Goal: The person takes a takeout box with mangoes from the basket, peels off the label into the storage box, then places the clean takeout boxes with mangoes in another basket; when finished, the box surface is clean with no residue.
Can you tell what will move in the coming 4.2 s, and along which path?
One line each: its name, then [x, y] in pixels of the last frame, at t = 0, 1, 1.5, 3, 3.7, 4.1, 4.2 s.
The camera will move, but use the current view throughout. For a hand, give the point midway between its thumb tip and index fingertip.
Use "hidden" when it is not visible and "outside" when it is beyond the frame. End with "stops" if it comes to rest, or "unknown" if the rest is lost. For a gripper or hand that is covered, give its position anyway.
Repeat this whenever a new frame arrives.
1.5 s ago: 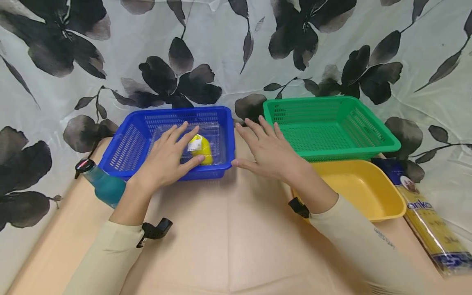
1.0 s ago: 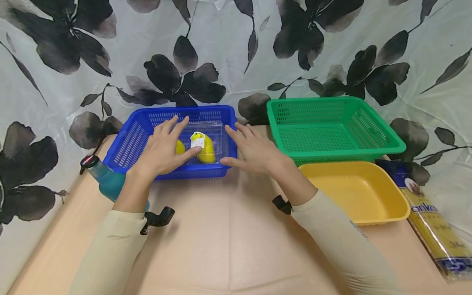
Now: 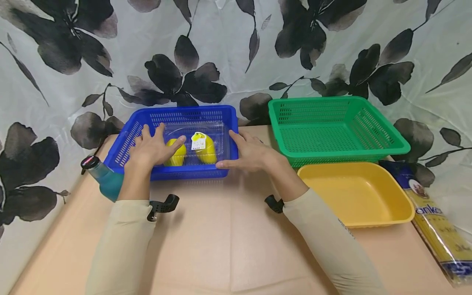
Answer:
clear plastic takeout box with mangoes: [190, 144] [191, 143] [185, 140] [203, 127] [234, 172] [246, 196] [250, 202]
white and yellow label sticker: [198, 141] [200, 139] [200, 140] [225, 132] [250, 172] [260, 193] [264, 198]
left hand: [170, 129] [166, 118] [167, 117] [162, 111] [189, 171] [200, 202] [204, 208]

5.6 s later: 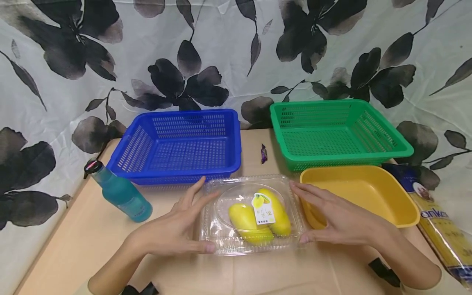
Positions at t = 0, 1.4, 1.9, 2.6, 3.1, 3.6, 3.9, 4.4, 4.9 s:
white and yellow label sticker: [263, 209] [262, 210] [262, 206] [260, 204] [260, 201] [261, 197] [266, 194] [286, 189] [305, 180]
left hand: [216, 219] [227, 223] [224, 217] [220, 213] stops
right hand: [294, 213] [255, 217] [260, 222] [261, 218] [263, 212] [265, 201] [268, 192] [288, 184] [307, 175]

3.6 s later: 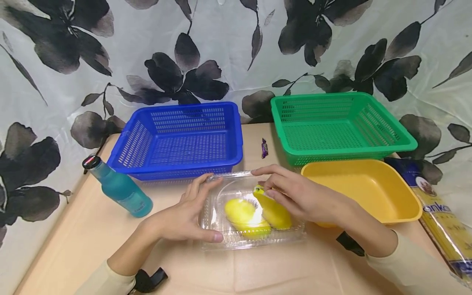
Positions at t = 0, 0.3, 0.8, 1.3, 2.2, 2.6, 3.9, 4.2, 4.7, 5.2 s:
white and yellow label sticker: [260, 191] [265, 188] [286, 183] [305, 174] [342, 175] [343, 189] [341, 205] stops
right hand: [265, 196] [268, 186] [288, 178] [308, 169] [340, 174] [339, 187] [342, 188] [328, 181] [301, 189] [289, 203]

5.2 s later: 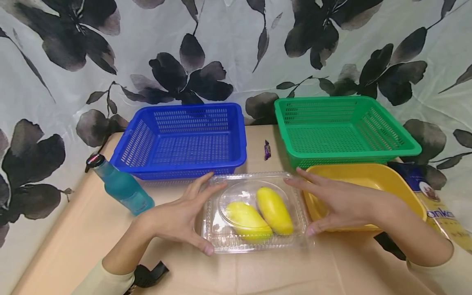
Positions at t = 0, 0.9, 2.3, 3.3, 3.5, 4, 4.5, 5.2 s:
clear plastic takeout box with mangoes: [257, 212] [249, 213] [272, 178] [312, 133] [316, 127] [330, 114] [334, 117] [330, 129]
left hand: [219, 216] [215, 218] [230, 191] [270, 148] [276, 141] [295, 122] [303, 118] [307, 127]
right hand: [294, 206] [289, 213] [324, 187] [363, 142] [366, 134] [371, 118] [369, 113] [358, 124]

